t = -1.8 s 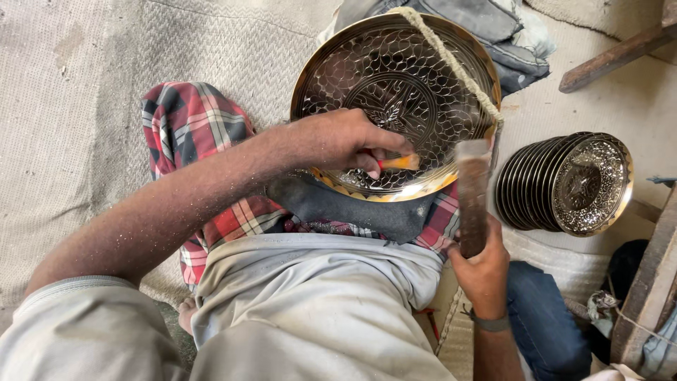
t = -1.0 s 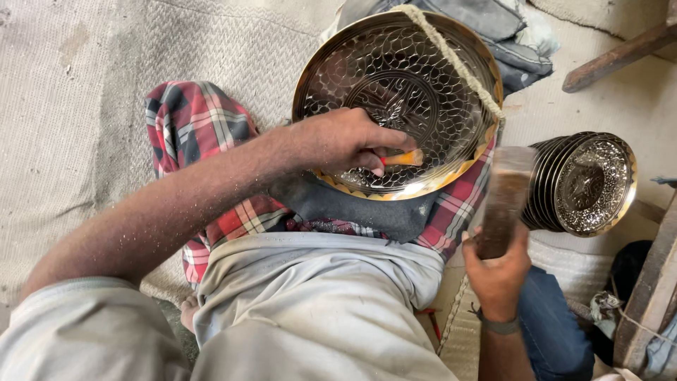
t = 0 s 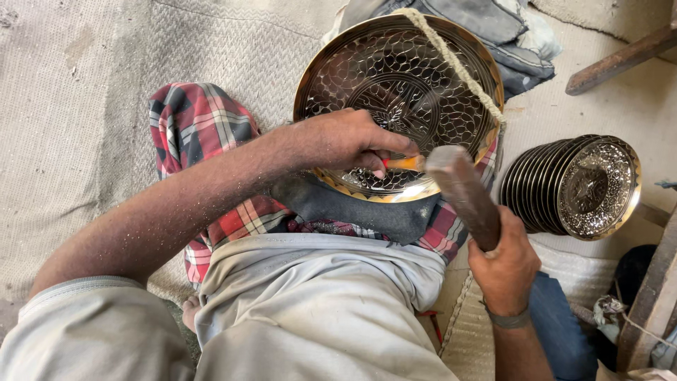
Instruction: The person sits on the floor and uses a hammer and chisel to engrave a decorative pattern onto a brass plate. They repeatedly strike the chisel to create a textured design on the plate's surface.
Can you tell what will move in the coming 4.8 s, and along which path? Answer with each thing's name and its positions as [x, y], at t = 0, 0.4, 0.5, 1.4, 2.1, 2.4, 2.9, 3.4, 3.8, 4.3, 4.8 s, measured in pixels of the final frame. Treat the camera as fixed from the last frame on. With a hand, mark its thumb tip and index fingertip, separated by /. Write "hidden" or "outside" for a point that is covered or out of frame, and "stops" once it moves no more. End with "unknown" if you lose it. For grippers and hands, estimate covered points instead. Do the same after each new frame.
wooden block mallet: [467, 199] [495, 208] [495, 202] [505, 208] [455, 241] [550, 251] [474, 229] [484, 231] [461, 231] [513, 227] [473, 219]
orange-handled chisel: [400, 164] [397, 169] [400, 165] [423, 191] [418, 199] [419, 190] [421, 188] [418, 189] [417, 190] [420, 184] [419, 180]
left hand: [386, 177]/[416, 157] [385, 175]/[419, 157] [386, 175]/[419, 157] [406, 200]/[443, 182] [399, 207]/[438, 193] [403, 204]/[434, 182] [406, 201]/[440, 181] [404, 197]/[435, 181] [406, 199]/[435, 184] [401, 194]/[437, 171] [404, 191]/[437, 169]
right hand: [471, 234]/[499, 206] [467, 238]/[498, 207] [463, 239]/[492, 208] [458, 238]/[490, 220] [451, 274]/[478, 249] [478, 259]/[512, 245] [476, 263]/[504, 237] [470, 260]/[497, 234] [469, 268]/[491, 241] [483, 254]/[517, 232] [469, 256]/[494, 228]

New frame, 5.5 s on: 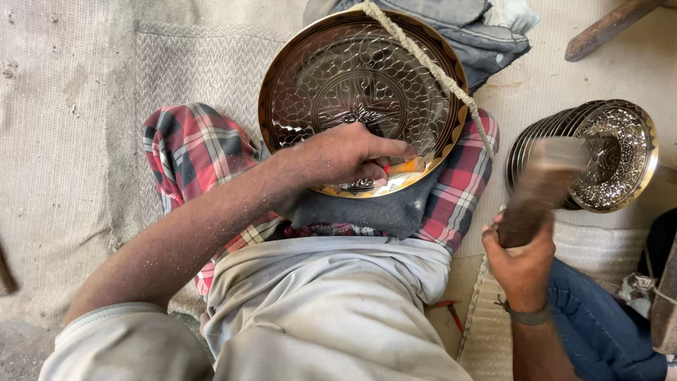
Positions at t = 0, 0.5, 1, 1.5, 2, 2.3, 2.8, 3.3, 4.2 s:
wooden block mallet: [540, 193] [481, 205] [470, 200] [500, 161] [437, 108] [432, 130] [429, 143] [474, 108] [473, 140]
orange-handled chisel: [402, 167] [402, 169] [399, 171] [336, 143] [340, 138] [341, 140] [347, 147] [341, 137] [336, 164]
left hand: [389, 182]/[418, 152] [389, 183]/[416, 156] [386, 184]/[416, 161] [354, 159]/[335, 135] [349, 156]/[336, 126] [348, 156]/[338, 125] [351, 158]/[343, 125] [355, 156]/[337, 124] [361, 170]/[338, 153]
right hand: [488, 225]/[515, 202] [482, 237]/[505, 205] [476, 237]/[498, 205] [448, 217]/[489, 170] [491, 171]/[481, 98] [496, 179]/[471, 114] [518, 155]/[445, 125] [483, 177]/[515, 99] [430, 188]/[448, 166]

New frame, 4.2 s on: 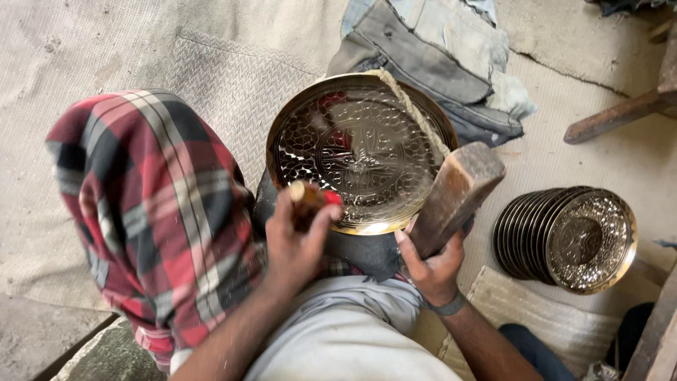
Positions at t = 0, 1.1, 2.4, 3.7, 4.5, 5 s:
wooden block mallet: [452, 201] [457, 222] [364, 154] [427, 209] [474, 194] [426, 207]
orange-handled chisel: [312, 197] [296, 180] [298, 174] [334, 190] [338, 187] [340, 190]
left hand: [335, 207]/[317, 187] [312, 196]/[292, 174] [308, 190]/[293, 158] [329, 205]/[339, 168] [329, 204]/[344, 170] [329, 204]/[347, 171]
right hand: [402, 237]/[423, 220] [422, 289]/[461, 230] [427, 198]/[382, 135] [441, 262]/[453, 209] [443, 253]/[469, 195] [441, 258]/[463, 199]

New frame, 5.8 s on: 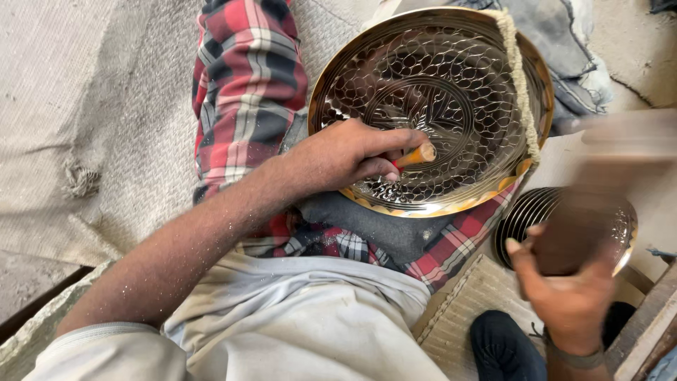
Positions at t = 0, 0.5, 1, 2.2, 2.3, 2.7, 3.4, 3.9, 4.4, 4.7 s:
wooden block mallet: [592, 201] [498, 168] [486, 116] [475, 157] [491, 148] [477, 173] [487, 211] [555, 213] [521, 215] [485, 210]
orange-handled chisel: [411, 158] [368, 150] [374, 143] [378, 150] [376, 147] [368, 153] [415, 163] [416, 162] [418, 164] [412, 165]
left hand: [396, 173]/[428, 137] [379, 168]/[365, 137] [381, 165]/[373, 130] [381, 165]/[379, 131] [381, 167]/[381, 131] [379, 167]/[375, 133] [404, 181]/[431, 146] [402, 178]/[432, 147] stops
right hand: [514, 245]/[587, 204] [507, 235]/[548, 174] [549, 183]/[541, 106] [544, 208]/[529, 137] [541, 211]/[541, 129] [536, 237]/[546, 159] [498, 254]/[537, 223] [509, 254]/[545, 214] [510, 240]/[544, 222] [505, 252]/[534, 225]

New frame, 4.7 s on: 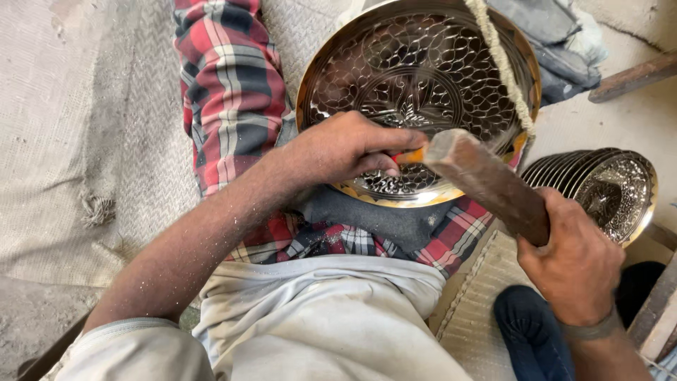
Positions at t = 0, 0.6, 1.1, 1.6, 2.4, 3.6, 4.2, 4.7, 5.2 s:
wooden block mallet: [492, 188] [525, 203] [545, 216] [500, 215] [555, 220] [497, 175] [520, 162] [496, 174] [593, 191]
orange-handled chisel: [408, 157] [416, 177] [420, 176] [419, 179] [416, 183] [402, 151] [401, 152] [402, 155] [413, 169]
left hand: [397, 172]/[425, 137] [398, 192]/[434, 161] [403, 191]/[435, 161] [403, 192]/[438, 166] [399, 191]/[437, 169] [396, 175]/[408, 133] [392, 174]/[408, 133] [390, 176]/[409, 134] [401, 186]/[427, 149]
right hand: [518, 228]/[544, 196] [477, 244]/[508, 218] [486, 245]/[515, 218] [484, 249]/[515, 222] [484, 248]/[514, 229] [526, 219]/[556, 177] [520, 210]/[544, 172] [526, 218]/[554, 169] [496, 224]/[529, 192]

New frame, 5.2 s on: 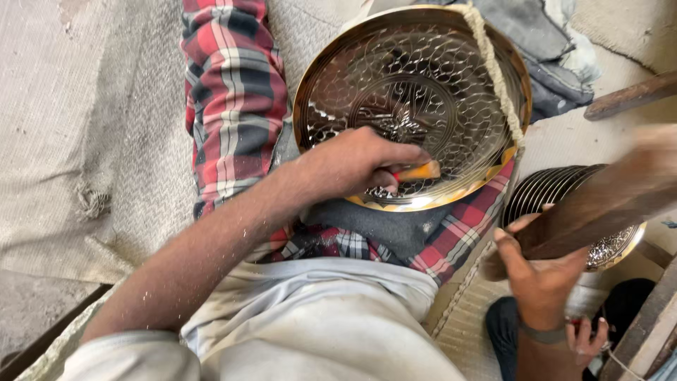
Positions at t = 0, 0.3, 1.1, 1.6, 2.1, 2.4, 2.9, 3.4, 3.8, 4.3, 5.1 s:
wooden block mallet: [592, 203] [565, 175] [498, 167] [525, 144] [542, 148] [550, 143] [531, 187] [491, 201] [504, 196] [545, 214] [540, 177]
orange-handled chisel: [416, 173] [389, 139] [392, 151] [397, 148] [399, 148] [400, 149] [414, 158] [421, 167] [424, 168] [422, 171] [404, 145]
left hand: [403, 189]/[430, 154] [390, 165]/[391, 122] [394, 173]/[403, 130] [394, 173]/[404, 128] [397, 175]/[405, 128] [397, 177]/[405, 134] [397, 168]/[433, 142] [401, 177]/[442, 152] [399, 177]/[444, 156] [397, 181]/[448, 160] [388, 164]/[417, 127]
right hand: [495, 232]/[529, 202] [491, 236]/[536, 206] [549, 204]/[568, 151] [549, 205]/[555, 155] [540, 191]/[573, 153] [536, 203]/[553, 164] [485, 232]/[527, 201] [486, 230]/[526, 206] [494, 231]/[528, 209] [489, 235]/[521, 207] [503, 220]/[544, 183]

